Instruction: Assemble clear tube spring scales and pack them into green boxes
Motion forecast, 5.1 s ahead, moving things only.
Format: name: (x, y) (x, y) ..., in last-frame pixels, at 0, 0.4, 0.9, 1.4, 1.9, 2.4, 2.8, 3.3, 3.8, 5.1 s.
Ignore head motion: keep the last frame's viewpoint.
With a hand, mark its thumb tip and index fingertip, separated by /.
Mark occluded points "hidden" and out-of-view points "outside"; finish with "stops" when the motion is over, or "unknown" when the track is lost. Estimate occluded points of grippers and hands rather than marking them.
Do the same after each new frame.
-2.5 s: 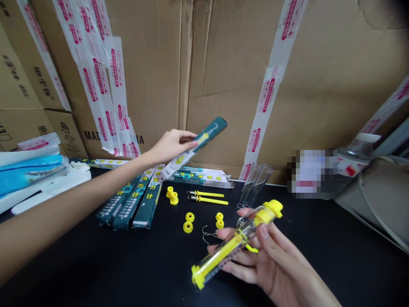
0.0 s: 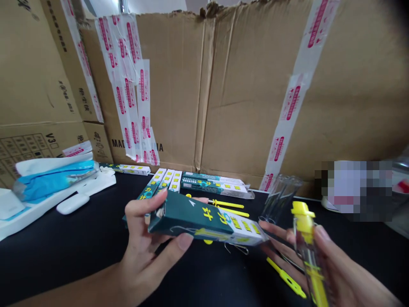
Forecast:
clear tube spring scale with yellow caps: (311, 264) (328, 253) (324, 242) (337, 244) (321, 251) (296, 270) (279, 282) (308, 270) (300, 228) (311, 225)
green and white box: (208, 222) (281, 246) (283, 240) (279, 250) (242, 228) (207, 249) (180, 265) (178, 240) (187, 240) (188, 240)
clear plastic tube: (286, 201) (286, 201) (296, 211) (303, 218) (321, 218) (346, 218) stops
left hand: (191, 241)/(169, 201) (274, 271)/(302, 220) (294, 263)/(275, 244) (288, 298)/(269, 259) (210, 241)/(219, 218) (186, 257)/(208, 224) (229, 283)/(231, 238) (225, 247)/(242, 253) (234, 252)/(245, 274) (222, 244)/(247, 228)
right hand: (305, 219)/(283, 233) (326, 205)/(304, 212) (325, 205)/(307, 212) (333, 207)/(320, 209) (314, 207)/(301, 211) (299, 229)/(270, 235) (277, 241)/(253, 248) (301, 219)/(272, 234) (329, 208)/(302, 210) (339, 212)/(312, 210)

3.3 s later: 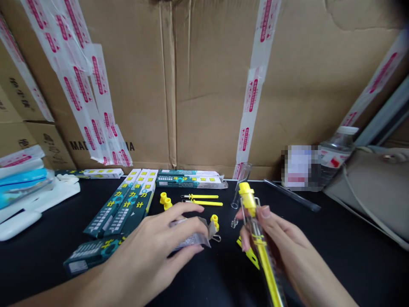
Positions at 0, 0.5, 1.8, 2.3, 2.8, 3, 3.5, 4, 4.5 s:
clear tube spring scale with yellow caps: (261, 249) (256, 212) (265, 207) (283, 207) (269, 219) (262, 225) (272, 213) (260, 230) (241, 235)
green and white box: (137, 247) (145, 246) (140, 249) (133, 255) (133, 252) (134, 252) (131, 259) (129, 265) (126, 268)
left hand: (193, 243)/(208, 245) (196, 247)/(210, 265) (184, 243)/(209, 221) (188, 237)/(209, 222) (187, 239)/(204, 224) (187, 241)/(205, 223) (190, 252)/(216, 261) (196, 257)/(218, 271) (184, 256)/(213, 267)
right hand: (255, 204)/(235, 221) (275, 191)/(259, 195) (284, 193)/(266, 194) (310, 197)/(286, 194) (285, 205)/(269, 204) (276, 206)/(264, 208) (293, 198)/(276, 198) (281, 207)/(266, 208) (254, 221)/(242, 218)

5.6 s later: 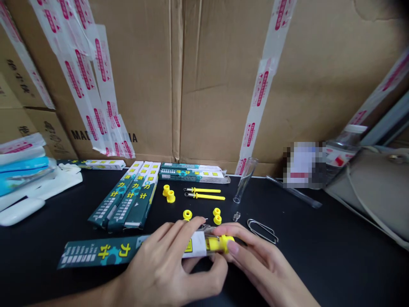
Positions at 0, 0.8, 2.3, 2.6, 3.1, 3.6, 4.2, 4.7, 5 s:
green and white box: (134, 250) (137, 251) (139, 249) (142, 251) (141, 248) (143, 245) stops
left hand: (200, 244)/(223, 251) (204, 253)/(214, 241) (215, 253)/(215, 227) (215, 261)/(217, 240) (209, 251)/(216, 241) (209, 252)/(211, 234) (207, 248)/(214, 239) (207, 251)/(214, 247) (208, 254)/(216, 246)
right hand: (224, 241)/(214, 235) (219, 244)/(223, 238) (218, 240)/(213, 230) (210, 247)/(209, 232) (217, 244)/(207, 232) (208, 265)/(204, 242) (211, 259)/(205, 237) (207, 260)/(207, 245) (207, 257)/(209, 243)

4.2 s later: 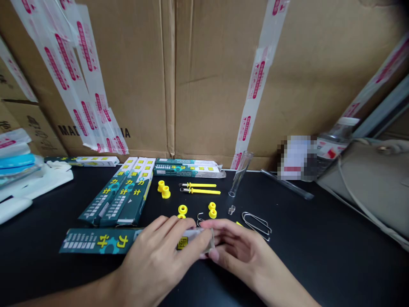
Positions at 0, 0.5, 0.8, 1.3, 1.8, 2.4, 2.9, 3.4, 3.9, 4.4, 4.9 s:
green and white box: (134, 240) (136, 242) (136, 241) (135, 241) (135, 245) (134, 246) (183, 230) (190, 231) (144, 173) (129, 181) (134, 187)
left hand: (200, 242)/(209, 232) (201, 245)/(209, 241) (202, 247)/(210, 239) (208, 247)/(207, 232) (210, 251)/(209, 234) (199, 247)/(203, 250) (186, 235)/(199, 217) (159, 251)/(174, 220) (132, 195)/(132, 172) (126, 186)/(128, 171) (132, 232)/(145, 183)
right hand: (205, 252)/(199, 231) (201, 254)/(202, 239) (201, 251)/(203, 236) (206, 249)/(202, 223) (202, 258)/(207, 246) (193, 273)/(207, 254) (235, 211)/(235, 203) (253, 204)/(251, 207) (230, 233)/(221, 203) (223, 247)/(208, 228) (223, 256)/(205, 245)

